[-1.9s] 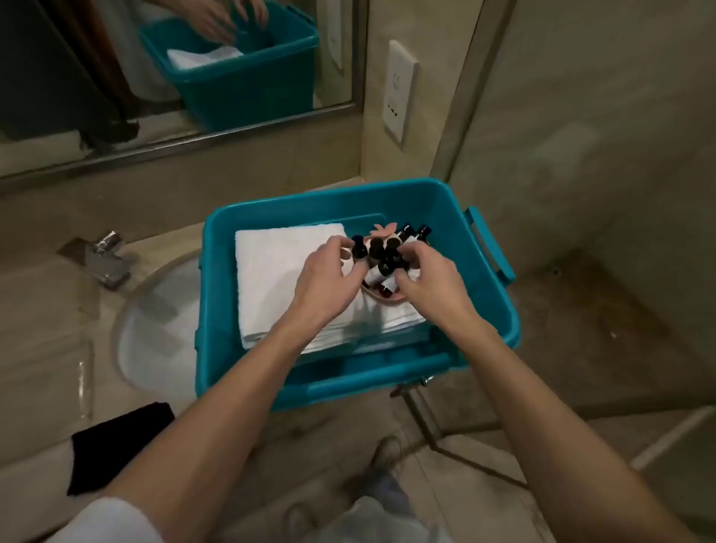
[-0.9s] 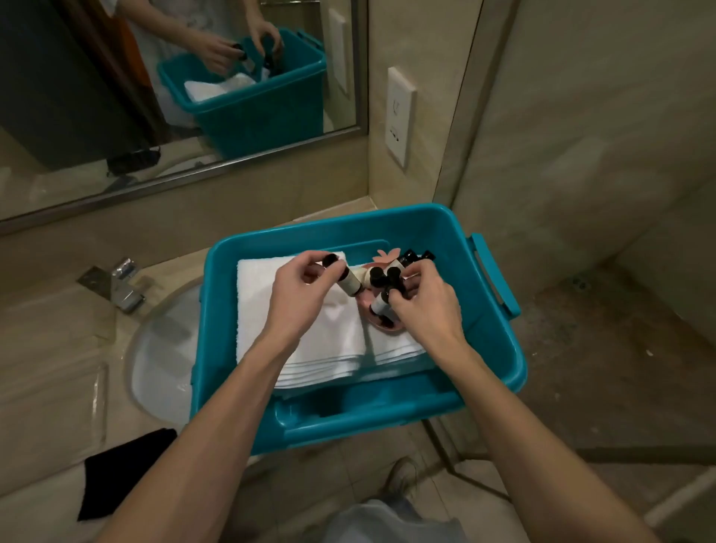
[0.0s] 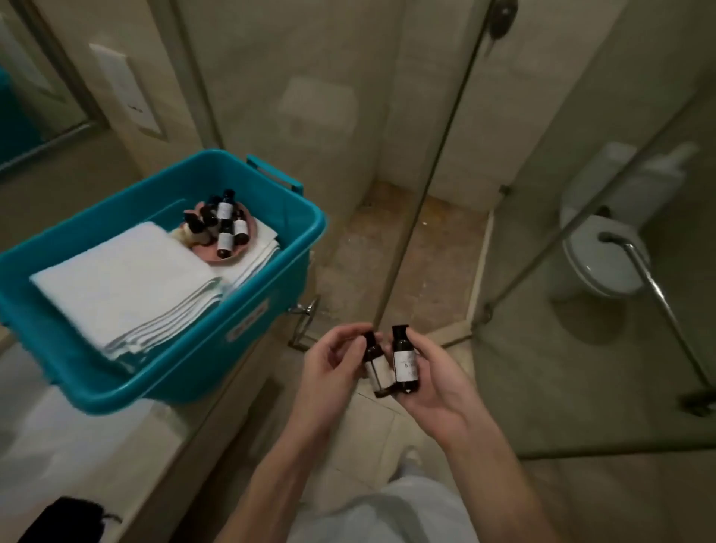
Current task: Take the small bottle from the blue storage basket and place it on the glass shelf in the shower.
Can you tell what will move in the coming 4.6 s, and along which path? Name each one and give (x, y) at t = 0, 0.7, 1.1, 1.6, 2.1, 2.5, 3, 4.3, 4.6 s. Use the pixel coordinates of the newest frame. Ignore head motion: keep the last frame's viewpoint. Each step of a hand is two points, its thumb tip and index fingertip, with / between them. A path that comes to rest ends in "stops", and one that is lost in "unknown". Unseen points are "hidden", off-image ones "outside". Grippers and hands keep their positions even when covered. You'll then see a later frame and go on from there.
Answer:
small dark bottle with beige label: (378, 365) (572, 300) (568, 235) (532, 103) (496, 21) outside outside outside outside
small dark bottle with white label: (405, 359) (581, 312) (577, 248) (555, 113) (532, 35) outside outside outside outside
left hand: (362, 340)/(373, 330) (579, 290)/(579, 277) (574, 232)/(569, 213) (538, 97)/(534, 92) (503, 13)/(497, 14) outside outside outside outside
right hand: (400, 332)/(382, 334) (582, 291)/(559, 292) (576, 237)/(562, 238) (552, 104)/(545, 111) (527, 27)/(529, 28) outside outside outside outside

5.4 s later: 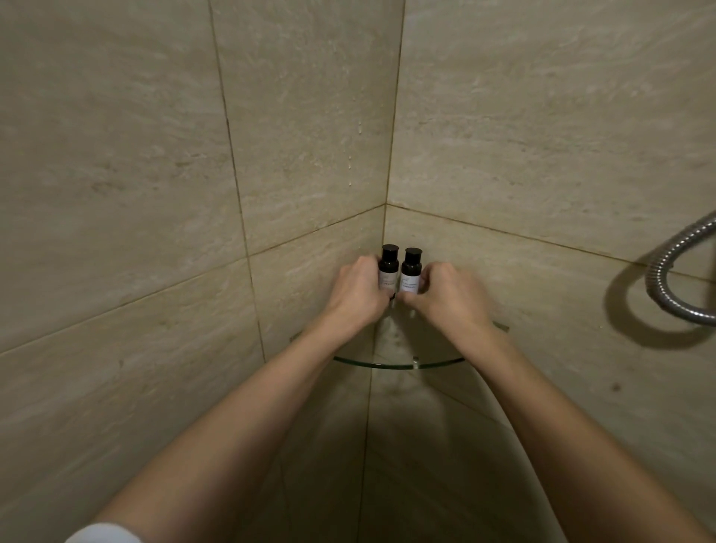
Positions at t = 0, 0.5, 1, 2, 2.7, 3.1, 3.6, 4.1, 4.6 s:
left hand: (390, 288)/(385, 269) (386, 286)/(379, 268) (385, 287)/(380, 271) outside/(454, 516) outside outside unknown
right hand: (395, 291)/(417, 293) (399, 292)/(411, 293) (401, 291)/(414, 298) (502, 529)/(498, 531) outside unknown

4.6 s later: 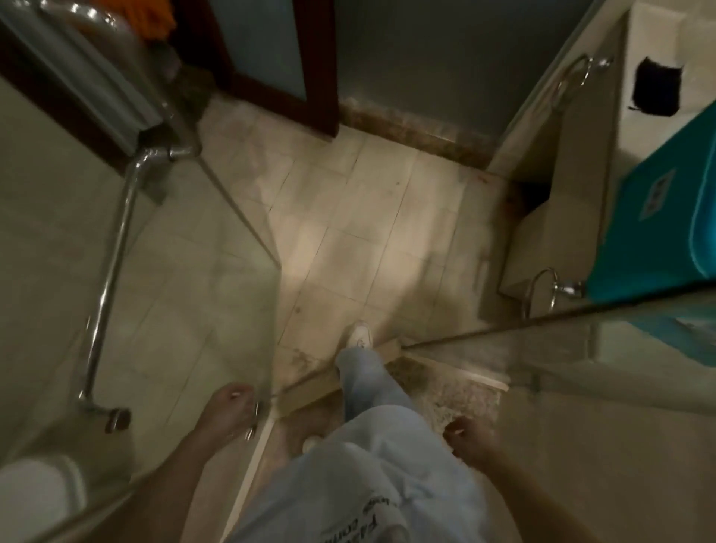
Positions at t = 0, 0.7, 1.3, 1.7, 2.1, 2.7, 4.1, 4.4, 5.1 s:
left hand: (253, 397)/(255, 399) (268, 283)/(269, 287) (352, 124)/(353, 131) (400, 104)/(402, 110) (488, 77)/(492, 81) outside outside outside outside
right hand: (448, 437)/(446, 440) (395, 235)/(396, 237) (414, 246)/(416, 253) (460, 210)/(458, 218) (617, 81)/(625, 87) outside outside outside outside

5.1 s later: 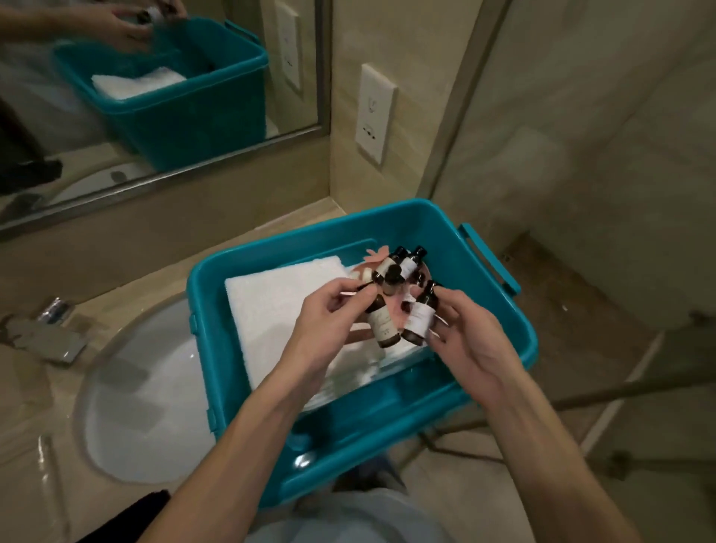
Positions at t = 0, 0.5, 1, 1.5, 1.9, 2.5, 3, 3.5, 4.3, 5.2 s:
small dark bottle with beige label: (380, 318) (491, 437) outside outside outside outside outside outside outside outside
small dark bottle with white label: (421, 315) (550, 478) outside outside outside outside outside outside outside outside
left hand: (373, 288)/(378, 293) (508, 400)/(508, 403) outside outside outside outside outside outside outside outside
right hand: (432, 293)/(416, 290) (560, 442)/(536, 418) outside outside outside outside outside outside outside outside

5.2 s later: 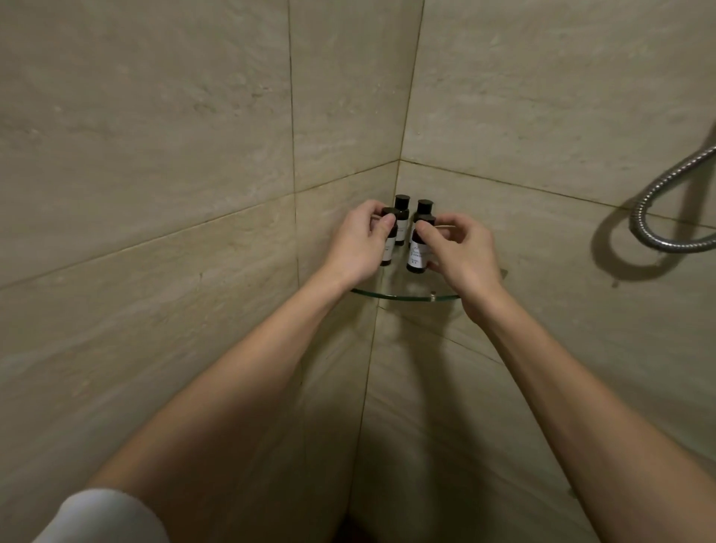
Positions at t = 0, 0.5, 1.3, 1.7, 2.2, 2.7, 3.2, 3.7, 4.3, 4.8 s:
left hand: (388, 213)/(394, 218) (397, 230)/(387, 211) (391, 240)/(383, 218) (392, 238)/(383, 215) (392, 241)/(377, 221) (367, 391)/(368, 379) outside outside outside unknown
right hand: (417, 220)/(420, 221) (413, 233)/(423, 219) (405, 249)/(415, 240) (404, 247)/(415, 241) (416, 243)/(426, 234) (467, 380)/(464, 380) outside outside unknown

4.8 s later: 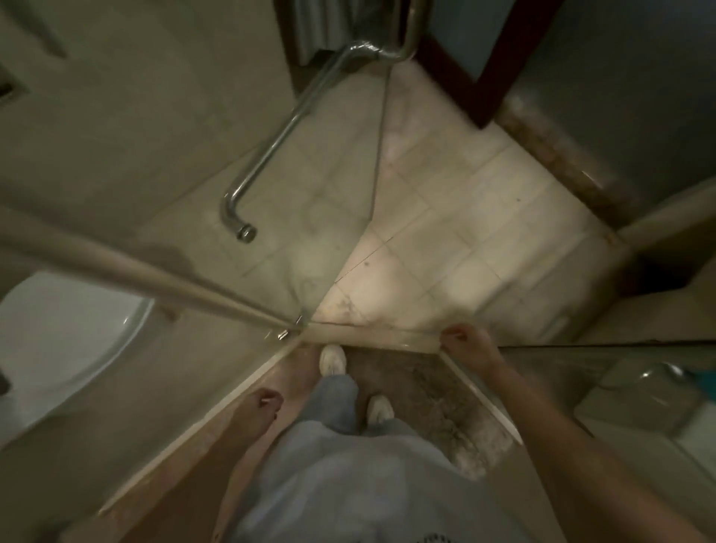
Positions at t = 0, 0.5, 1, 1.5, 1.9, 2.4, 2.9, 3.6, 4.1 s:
left hand: (275, 406)/(276, 408) (364, 229)/(365, 231) (427, 163)/(417, 170) (591, 120)/(586, 124) outside outside outside outside outside
right hand: (442, 341)/(443, 342) (464, 343)/(459, 350) (537, 223)/(532, 230) outside outside outside outside outside outside

